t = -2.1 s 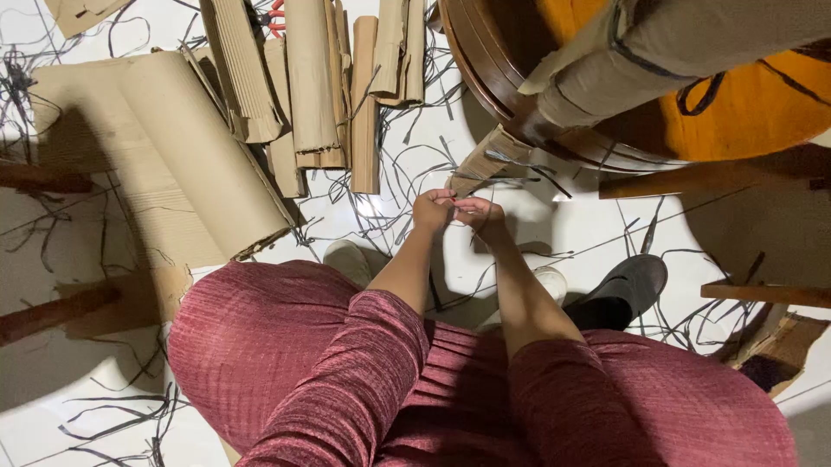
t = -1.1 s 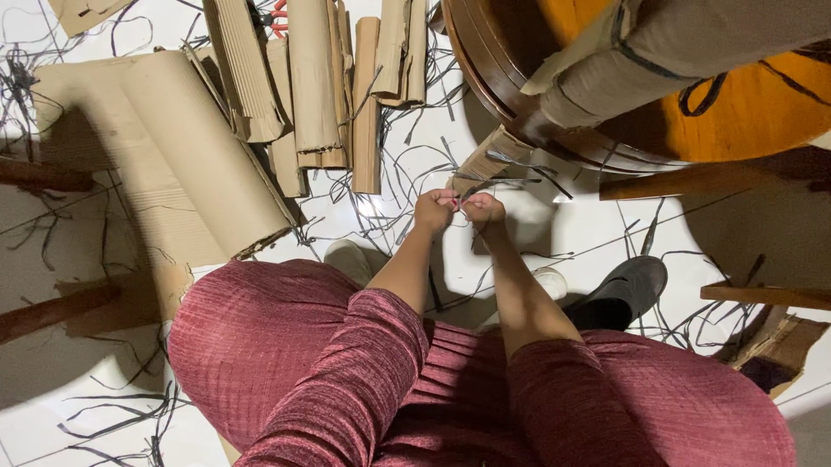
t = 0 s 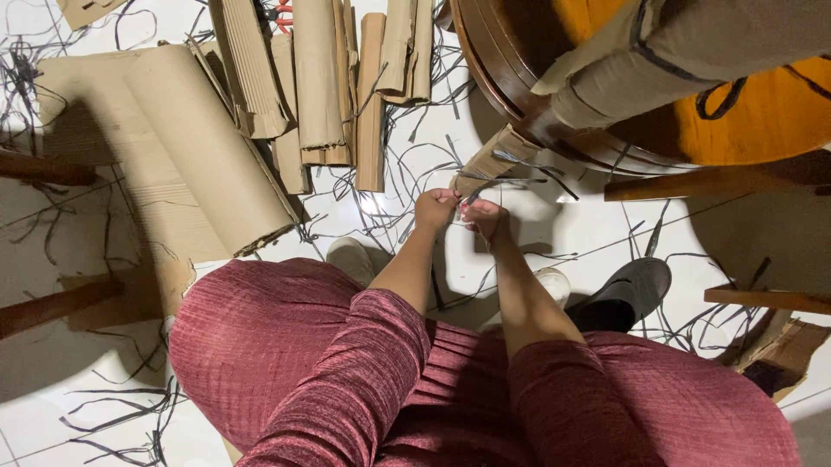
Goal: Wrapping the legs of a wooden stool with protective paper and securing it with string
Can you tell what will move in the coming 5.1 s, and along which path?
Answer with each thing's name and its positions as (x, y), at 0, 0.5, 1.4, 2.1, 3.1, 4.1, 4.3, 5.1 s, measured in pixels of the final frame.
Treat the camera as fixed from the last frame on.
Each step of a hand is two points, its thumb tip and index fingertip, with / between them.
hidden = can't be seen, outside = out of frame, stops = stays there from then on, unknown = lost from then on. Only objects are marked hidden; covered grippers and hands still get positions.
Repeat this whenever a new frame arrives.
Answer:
left hand: (454, 202)/(456, 195) (454, 201)/(457, 194) (462, 206)/(463, 194) (457, 195)/(456, 192) (467, 194)/(452, 184) (434, 186)/(437, 182) (438, 186)/(440, 184) (455, 196)/(452, 196)
right hand: (465, 215)/(468, 207) (464, 216)/(465, 207) (470, 202)/(473, 196) (469, 200)/(475, 195) (466, 206)/(471, 198) (496, 195)/(493, 196) (495, 192)/(495, 194) (488, 192)/(488, 200)

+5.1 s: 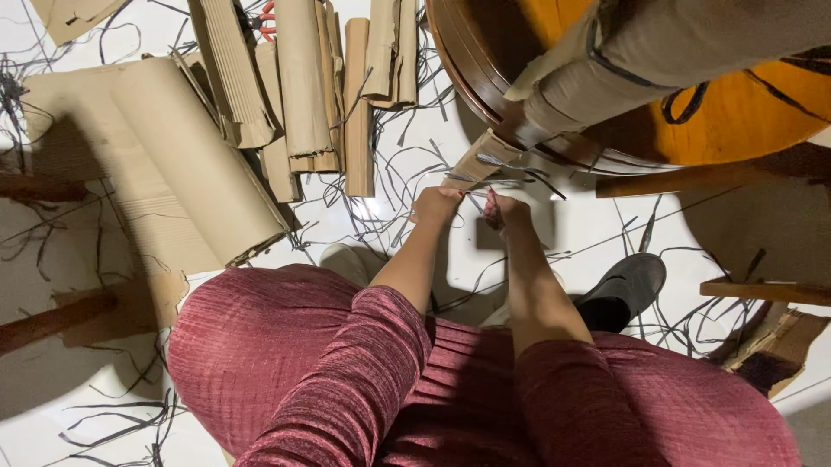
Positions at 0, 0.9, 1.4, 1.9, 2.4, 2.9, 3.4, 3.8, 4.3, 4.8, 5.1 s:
right hand: (488, 192)/(489, 200) (467, 200)/(470, 193) (467, 199)/(471, 193) (467, 198)/(472, 195) (466, 197)/(472, 194) (467, 199)/(470, 193) (466, 207)/(471, 193) (470, 204)/(470, 193) stops

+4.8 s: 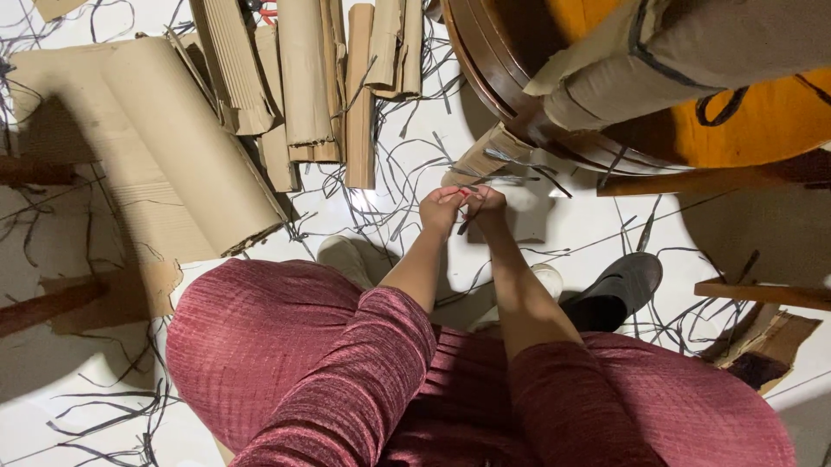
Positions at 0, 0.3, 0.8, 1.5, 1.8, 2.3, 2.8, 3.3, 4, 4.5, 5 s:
black plastic string: hidden hidden hidden hidden hidden hidden hidden (392, 185) (398, 167) (471, 199) (480, 233)
left hand: (461, 196)/(456, 188) (461, 196)/(459, 189) (464, 198)/(460, 192) (465, 199)/(457, 194) (461, 198)/(460, 191) (455, 193)/(455, 191) (445, 199)/(445, 199) (428, 219)/(402, 195) (400, 182)/(400, 171) (465, 214)/(479, 210) (462, 271)/(478, 278)
right hand: (468, 200)/(465, 189) (467, 199)/(467, 188) (469, 203)/(468, 191) (465, 188)/(468, 187) (466, 196)/(467, 188) (480, 192)/(486, 186) (502, 186)/(493, 187) (456, 235)/(453, 233) (463, 216)/(458, 212) (476, 179)/(462, 197) (475, 188)/(472, 188)

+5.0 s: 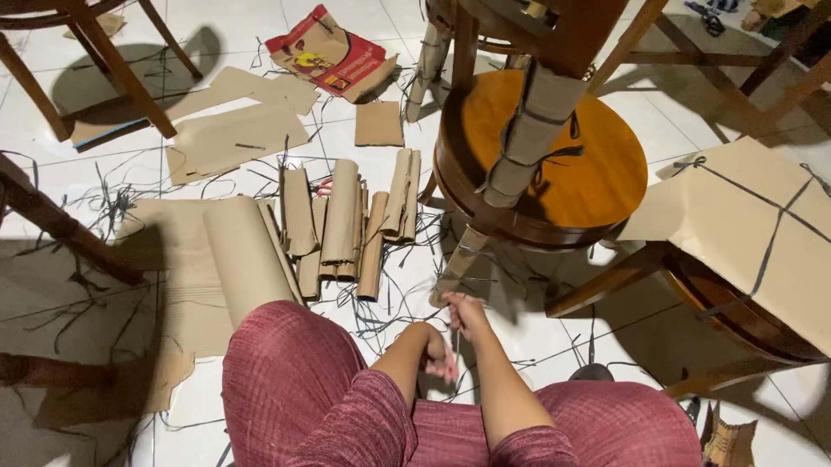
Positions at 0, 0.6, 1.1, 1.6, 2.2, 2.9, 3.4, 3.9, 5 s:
round wooden stool with backrest: (543, 158) (543, 158) (534, 180) (543, 177) (542, 184) (549, 190) (542, 183) (508, 180) (492, 198)
black plastic string: (453, 335) (501, 295) (517, 292) (522, 289) hidden hidden hidden (470, 286) (508, 333)
left hand: (440, 374)/(454, 382) (449, 315)/(443, 303) (478, 289)/(450, 251) (471, 284)/(458, 254) (471, 289)/(456, 259) (475, 292)/(461, 262) (462, 285)/(449, 253) (422, 257)/(403, 223) (408, 307)/(410, 317)
right hand: (447, 292)/(445, 294) (508, 294)/(511, 305) (586, 262)/(566, 270) (578, 256)/(572, 269) (567, 261)/(566, 273) (574, 282)/(570, 278) (574, 278)/(563, 275) (486, 274)/(481, 270) (535, 328)/(539, 338)

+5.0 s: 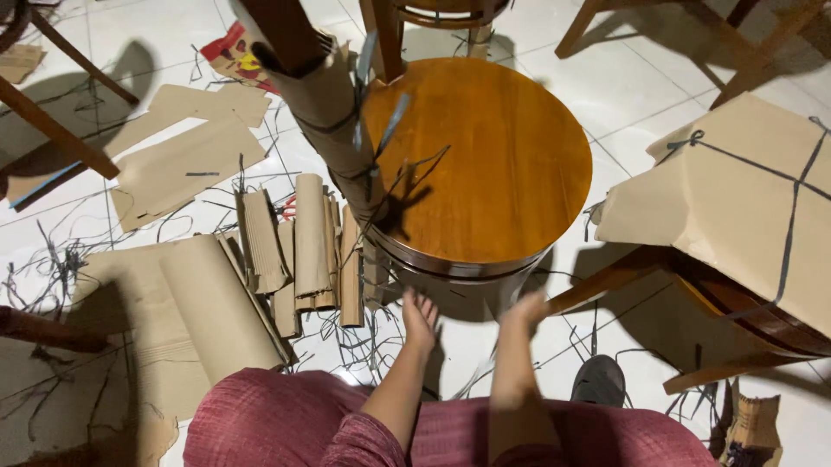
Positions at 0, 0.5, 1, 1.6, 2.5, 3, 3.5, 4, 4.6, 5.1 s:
round wooden stool with backrest: (476, 162) (472, 167) (484, 159) (502, 154) (500, 150) (508, 146) stops
brown cardboard sleeve: (351, 267) (351, 267) (351, 267) (351, 267) (351, 267) (351, 267) (351, 267) (351, 267) (320, 211) (337, 299)
black plastic string: (512, 296) (576, 227) (587, 222) hidden hidden (504, 293) (460, 320) (451, 294) (449, 295) (432, 271)
left hand: (408, 285)/(413, 295) (391, 262)/(424, 244) (397, 245)/(432, 227) (402, 226)/(440, 216) (396, 216)/(431, 210) (399, 243)/(414, 240) (374, 285)/(374, 284) (378, 273)/(375, 274) (377, 269)/(371, 270) (352, 246)/(352, 238)
right hand: (538, 287)/(543, 295) (572, 230)/(554, 227) (578, 222)/(559, 232) (581, 222)/(568, 240) (565, 232)/(555, 237) (518, 286)/(515, 291) (457, 303)/(462, 305) (452, 302)/(456, 305) (453, 307)/(452, 310) (431, 281)/(436, 278)

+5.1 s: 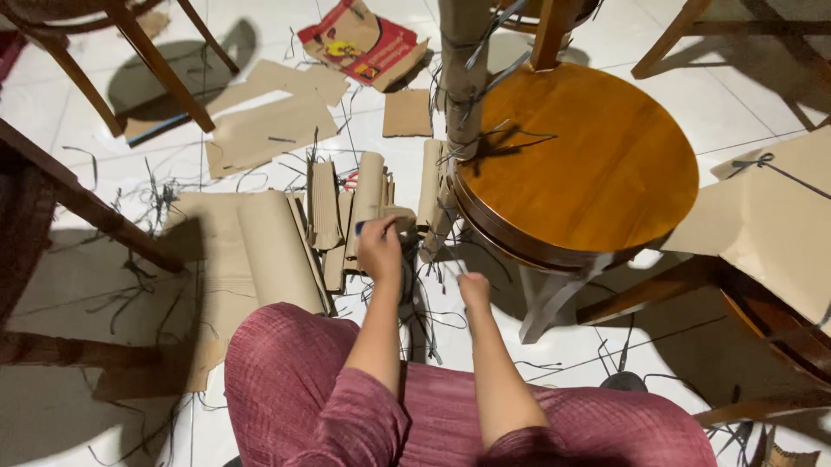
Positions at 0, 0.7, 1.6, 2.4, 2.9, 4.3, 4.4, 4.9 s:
round wooden stool with backrest: (575, 161) (575, 161) (565, 146) (558, 137) (544, 139) (550, 145) stops
brown cardboard sleeve: (393, 227) (542, 324) (564, 269) (510, 241) (473, 209) (474, 239) (479, 239) (490, 238)
black plastic string: (461, 269) (576, 262) (604, 272) (519, 260) (476, 257) hidden hidden (503, 304)
left hand: (390, 226)/(392, 217) (488, 253)/(466, 235) (524, 240)/(517, 257) (477, 219)/(471, 215) (448, 194)/(449, 192) (463, 238)/(477, 246) (466, 242)/(472, 255) (461, 228)/(472, 233)
right hand: (458, 278)/(463, 277) (534, 296)/(540, 270) (615, 262)/(617, 257) (534, 253)/(557, 259) (487, 245)/(516, 245) (463, 281)/(483, 255) (471, 277)/(488, 259) (485, 264)/(505, 259)

